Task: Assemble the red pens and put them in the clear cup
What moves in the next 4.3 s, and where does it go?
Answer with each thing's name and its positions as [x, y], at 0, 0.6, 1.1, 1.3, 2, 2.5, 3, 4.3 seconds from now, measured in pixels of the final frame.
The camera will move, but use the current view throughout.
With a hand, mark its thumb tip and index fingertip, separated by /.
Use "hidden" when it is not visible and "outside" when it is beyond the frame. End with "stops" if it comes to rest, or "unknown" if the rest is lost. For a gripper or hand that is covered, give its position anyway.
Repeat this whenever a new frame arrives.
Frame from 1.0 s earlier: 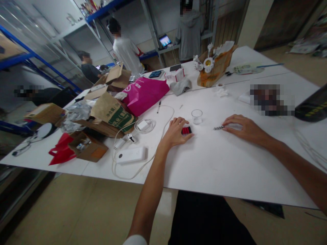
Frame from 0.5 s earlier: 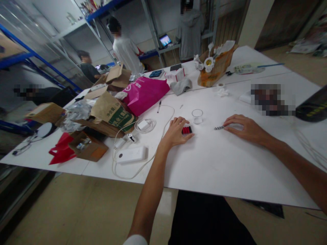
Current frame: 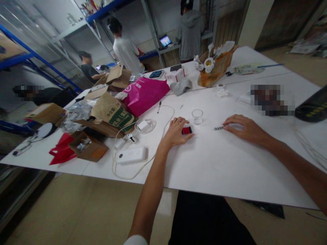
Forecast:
left hand: [194, 135]/[191, 125] [169, 114]/[166, 115] [166, 120]/[162, 118] [163, 118]/[161, 118] [161, 117]/[160, 118] [161, 117]/[160, 118] [160, 116]/[159, 120] [161, 113]/[159, 126]
right hand: [225, 128]/[224, 127] [242, 112]/[247, 110] [244, 116]/[248, 114] [244, 117]/[247, 114] [245, 112]/[249, 114] [242, 112]/[246, 113] [247, 107]/[254, 115] [244, 111]/[261, 118]

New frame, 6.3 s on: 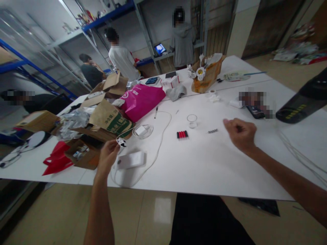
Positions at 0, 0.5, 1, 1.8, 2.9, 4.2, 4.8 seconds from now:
small black-and-white case: [122, 142] [98, 176] [112, 172] [116, 169] [116, 170] [123, 144] [127, 145]
white charging cable: [128, 187] [140, 199] [128, 216] [125, 218] [124, 218] [128, 187] [126, 189]
left hand: [122, 145]/[118, 143] [103, 179]/[95, 175] [93, 197]/[89, 196] [108, 179]/[108, 176] [107, 178]/[109, 175] [132, 144]/[126, 139] [162, 117]/[154, 129]

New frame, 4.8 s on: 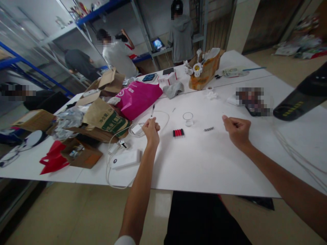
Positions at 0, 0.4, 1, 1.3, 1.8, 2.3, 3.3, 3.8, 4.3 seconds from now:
left hand: [157, 116]/[149, 128] [156, 119]/[149, 130] [155, 119]/[150, 130] [152, 118]/[150, 131] [150, 118]/[149, 130] stops
right hand: [223, 117]/[234, 131] [224, 114]/[235, 128] [227, 111]/[234, 122] [235, 101]/[249, 87] [235, 101]/[247, 96] [240, 113]/[255, 98] [243, 113]/[254, 103] unknown

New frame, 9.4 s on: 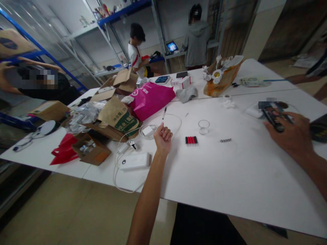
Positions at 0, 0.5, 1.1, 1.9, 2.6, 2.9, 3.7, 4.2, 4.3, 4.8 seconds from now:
left hand: [164, 121]/[162, 133] [164, 122]/[161, 134] [167, 122]/[164, 133] [173, 122]/[176, 126] [183, 128]/[183, 130] [185, 135]/[185, 132] [175, 135]/[178, 134] [181, 135]/[182, 135] [181, 135]/[183, 135] [191, 144]/[187, 132]
right hand: [266, 123]/[274, 113] [270, 121]/[277, 112] [268, 123]/[272, 119] [268, 123]/[273, 115] [261, 129]/[262, 127] [250, 129]/[248, 130] [244, 127]/[247, 127] stops

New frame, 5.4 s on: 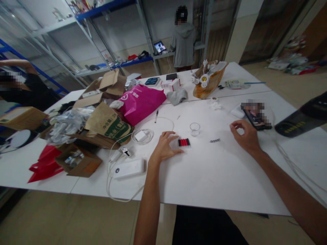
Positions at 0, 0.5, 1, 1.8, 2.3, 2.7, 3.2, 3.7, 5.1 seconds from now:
black pen barrel: [179, 143] [179, 143] [179, 143] [179, 143] [178, 132] [178, 131] [170, 127] [189, 136] [199, 145]
small silver pen tip: [211, 142] [211, 142] [211, 142] [211, 142] [210, 139] [212, 137] [221, 128] [204, 140] [203, 145]
left hand: [184, 153]/[181, 137] [183, 153]/[182, 139] [183, 152]/[182, 140] [181, 150]/[181, 140] [182, 139]/[177, 127] [182, 138]/[176, 126] [176, 132]/[168, 122] [191, 143]/[190, 135] [197, 148]/[199, 144]
right hand: [231, 126]/[233, 126] [231, 126]/[232, 127] [230, 127]/[232, 127] [214, 141]/[212, 136] [212, 143]/[209, 142] [214, 139]/[212, 138] [223, 129]/[223, 126] [208, 142]/[206, 139] [204, 148]/[203, 147]

